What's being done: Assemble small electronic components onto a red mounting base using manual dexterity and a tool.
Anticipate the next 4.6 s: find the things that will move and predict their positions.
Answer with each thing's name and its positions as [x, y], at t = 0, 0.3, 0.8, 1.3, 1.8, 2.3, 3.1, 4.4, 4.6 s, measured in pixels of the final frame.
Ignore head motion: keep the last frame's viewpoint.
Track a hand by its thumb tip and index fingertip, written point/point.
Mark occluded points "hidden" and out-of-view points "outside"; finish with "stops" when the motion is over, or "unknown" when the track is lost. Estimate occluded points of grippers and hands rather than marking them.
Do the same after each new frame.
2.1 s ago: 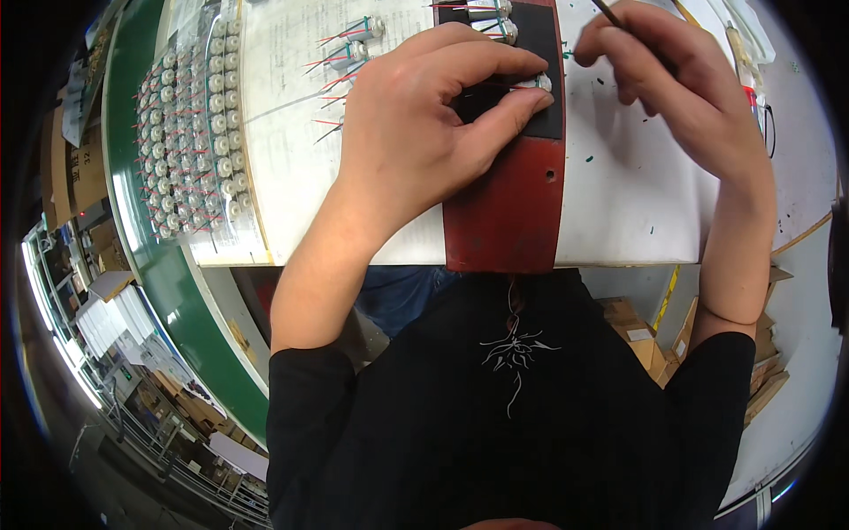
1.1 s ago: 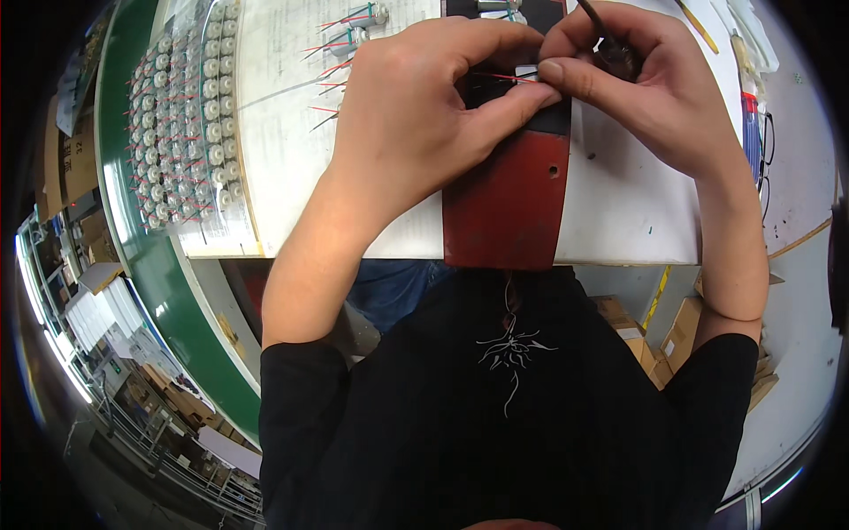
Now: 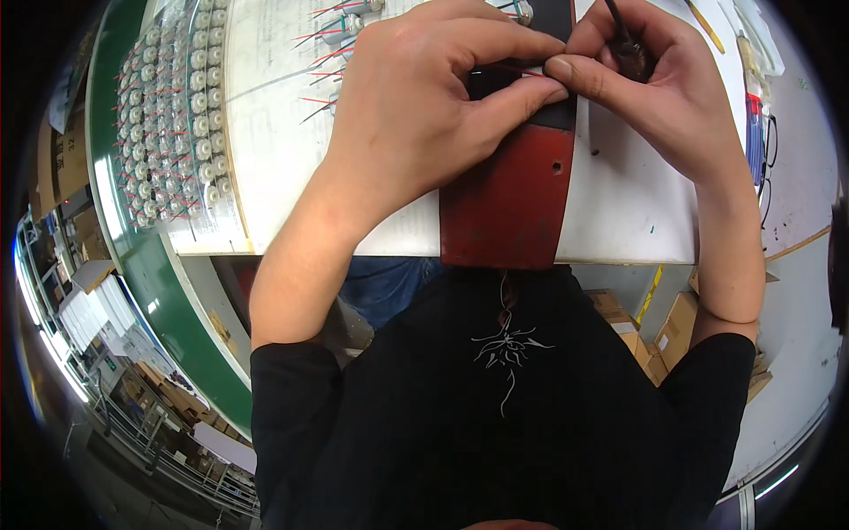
dark-handled flat screwdriver: [624, 36] [598, 47] [561, 65] [654, 32] [641, 31] [609, 16] [651, 24] [566, 69] [558, 71]
left hand: [574, 88]/[588, 50] [580, 88]/[598, 52] [559, 78]/[558, 43] [556, 81]/[554, 40] [570, 75]/[567, 24] [556, 82]/[543, 24] [580, 92]/[594, 54] [555, 79]/[558, 46] [570, 79]/[573, 44]
right hand: [558, 67]/[576, 56] [642, 42]/[641, 75] [576, 73]/[618, 85] [590, 49]/[597, 77] [560, 70]/[561, 51] [553, 76]/[560, 60] [593, 61]/[605, 49] [577, 65]/[595, 86] [570, 70]/[603, 92]

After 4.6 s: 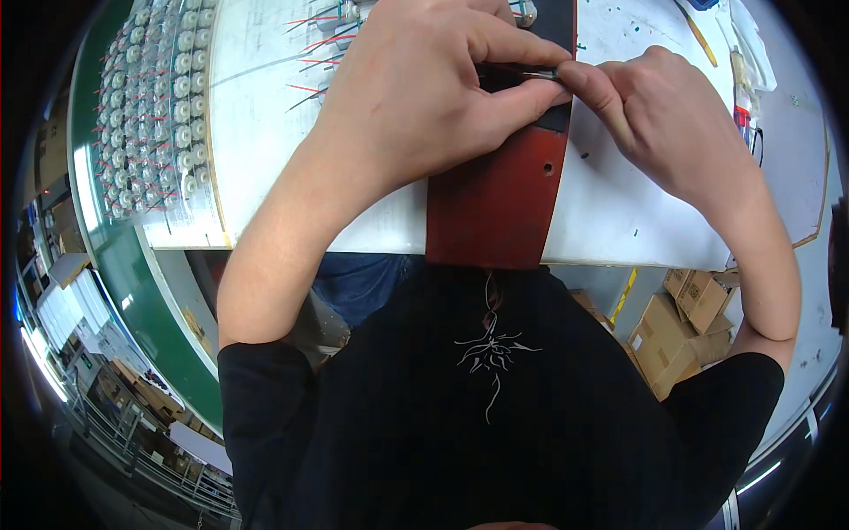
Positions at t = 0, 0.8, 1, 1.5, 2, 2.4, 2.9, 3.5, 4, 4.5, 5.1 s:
dark-handled flat screwdriver: [552, 74] [544, 74] [558, 72] [706, 56] [664, 55] [713, 33] [700, 32] [717, 27] [674, 67] [700, 38] [599, 46]
small silver motor with red and black wires: [541, 76] [544, 78] [539, 76] [515, 36] stops
small silver motor with red and black wires: hidden hidden hidden hidden hidden outside outside [533, 99] stops
left hand: [569, 83]/[575, 50] [555, 83]/[564, 50] [530, 91]/[540, 52] [496, 55]/[505, 20] outside outside outside [512, 95]/[534, 73] [523, 139]/[532, 116] [537, 140]/[538, 87] [521, 115]/[516, 55]
right hand: [566, 75]/[594, 98] [559, 67]/[607, 112] [589, 66]/[607, 102] [681, 78]/[686, 65] [667, 81]/[674, 72] [685, 45]/[683, 31] [678, 47]/[674, 38] [666, 32]/[656, 19] [552, 137]/[553, 99] [602, 78]/[597, 54] [547, 94]/[551, 83]

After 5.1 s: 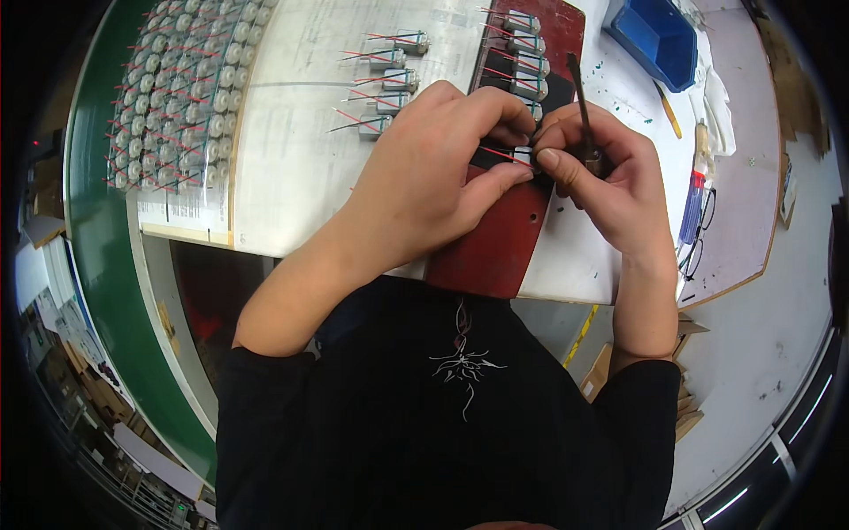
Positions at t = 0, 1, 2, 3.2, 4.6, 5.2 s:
dark-handled flat screwdriver: [585, 123] [596, 124] [586, 124] [543, 158] [691, 118] [663, 118]
small silver motor with red and black wires: [525, 158] [527, 155] [524, 155] [531, 162] [529, 165] [521, 135]
left hand: [515, 172]/[521, 123] [519, 173]/[521, 129] [524, 170]/[534, 127] [524, 168]/[530, 145] [512, 172]/[545, 144] outside
right hand: [539, 157]/[542, 149] [541, 159]/[553, 154] [535, 157]/[549, 149] [556, 163]/[592, 171] [651, 128]/[655, 126] [647, 124]/[649, 115]

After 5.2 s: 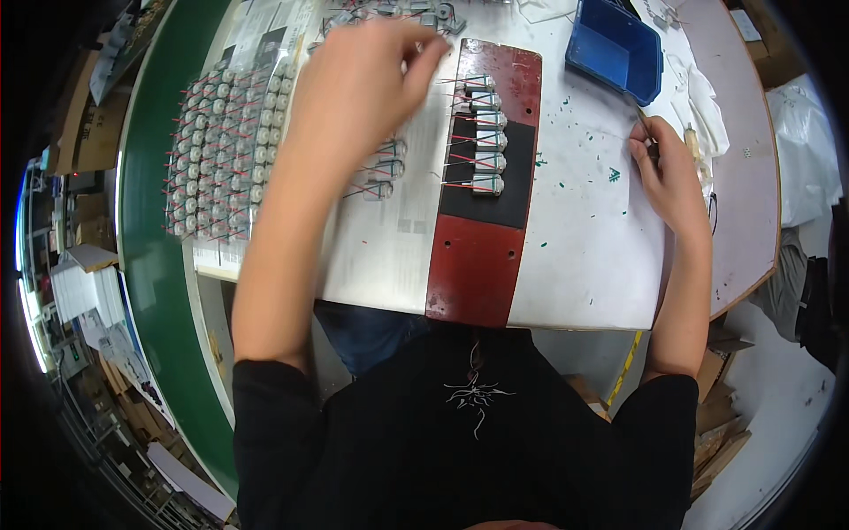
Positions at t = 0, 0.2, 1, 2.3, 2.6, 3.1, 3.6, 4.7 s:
dark-handled flat screwdriver: [647, 132] [653, 131] [684, 133] [552, 200] [550, 191] [551, 190] hidden [521, 224]
small silver motor with red and black wires: hidden hidden [497, 251] [498, 232] [496, 231] [495, 230] [504, 235] [495, 235]
left hand: [441, 62]/[431, 50] [439, 17]/[415, 11] [487, 268]/[500, 238] [488, 252]/[485, 201] [490, 248]/[485, 203] [496, 243]/[495, 207] [498, 247]/[509, 220] [495, 242]/[496, 223]
right hand: [633, 143]/[634, 133] [630, 137]/[627, 127] [624, 148]/[622, 136] [513, 236]/[519, 225] [511, 231]/[518, 220] [508, 231]/[517, 215] [552, 224]/[572, 226] [528, 224]/[560, 220]

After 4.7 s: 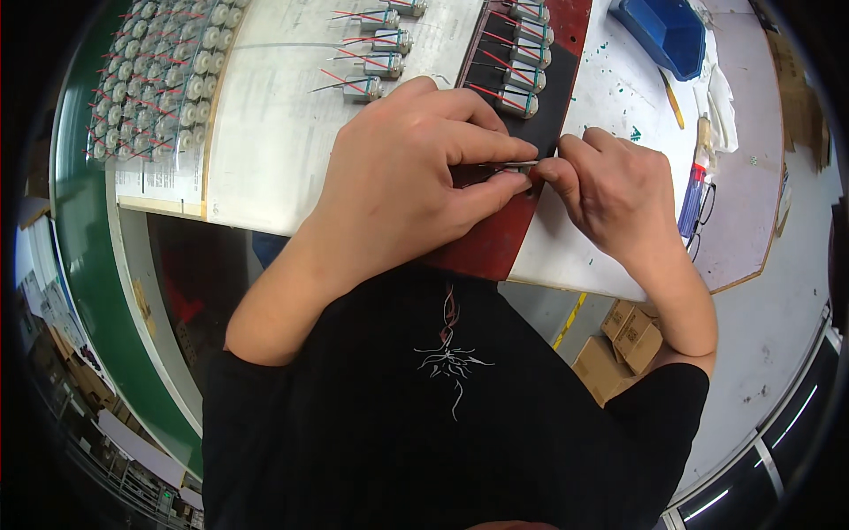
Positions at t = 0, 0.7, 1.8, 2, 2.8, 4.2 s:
dark-handled flat screwdriver: [531, 163] [528, 171] hidden hidden [712, 135] [679, 123]
small silver motor with red and black wires: [512, 170] [516, 170] [509, 168] [513, 168] [510, 167] [511, 130]
left hand: [510, 178]/[515, 155] [500, 177]/[517, 149] [498, 177]/[518, 147] [499, 175]/[520, 144] [489, 179]/[523, 149] outside
right hand: [540, 165]/[576, 169] [540, 176]/[573, 187] [533, 162]/[571, 171] [535, 155]/[574, 165] [650, 142]/[659, 138] [648, 116]/[648, 107]

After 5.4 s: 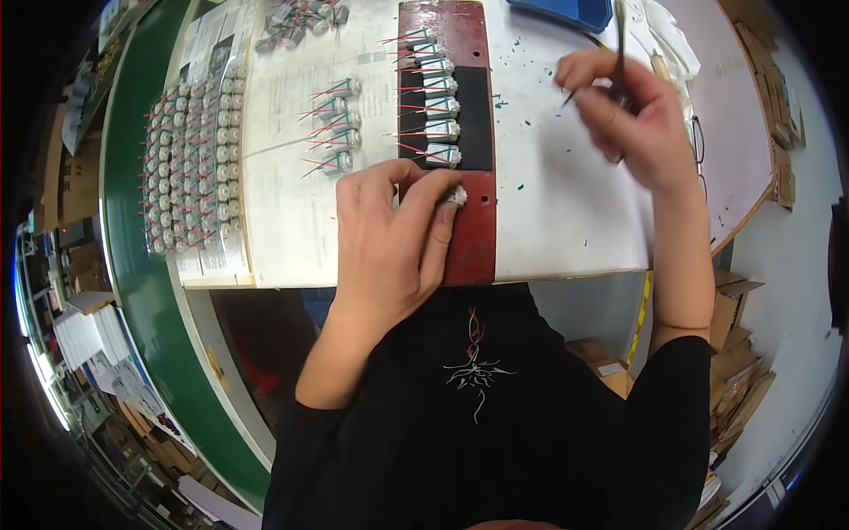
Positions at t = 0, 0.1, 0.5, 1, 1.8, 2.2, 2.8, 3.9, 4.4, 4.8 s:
dark-handled flat screwdriver: [620, 73] [580, 127] [538, 230] [550, 143] [523, 163] [524, 171] [522, 174] [509, 211] [506, 209] hidden
small silver motor with red and black wires: [454, 196] [438, 187] [433, 192] [441, 194] [465, 216] [468, 220] [466, 219] [471, 221] stops
left hand: [443, 207]/[450, 178] [444, 219]/[445, 193] [447, 277]/[445, 270] [438, 207]/[429, 185] [455, 224]/[454, 201] [454, 222]/[455, 202] [461, 234]/[458, 200] [470, 231]/[478, 202] [471, 231]/[480, 201] [472, 235]/[479, 208]
right hand: [581, 96]/[571, 86] [528, 175]/[525, 162] [451, 292]/[457, 271] [498, 181]/[500, 168] [488, 212]/[493, 204] [490, 221]/[494, 206] [492, 217]/[496, 204] [517, 205]/[553, 211] [506, 205]/[548, 208] [510, 208]/[542, 218]

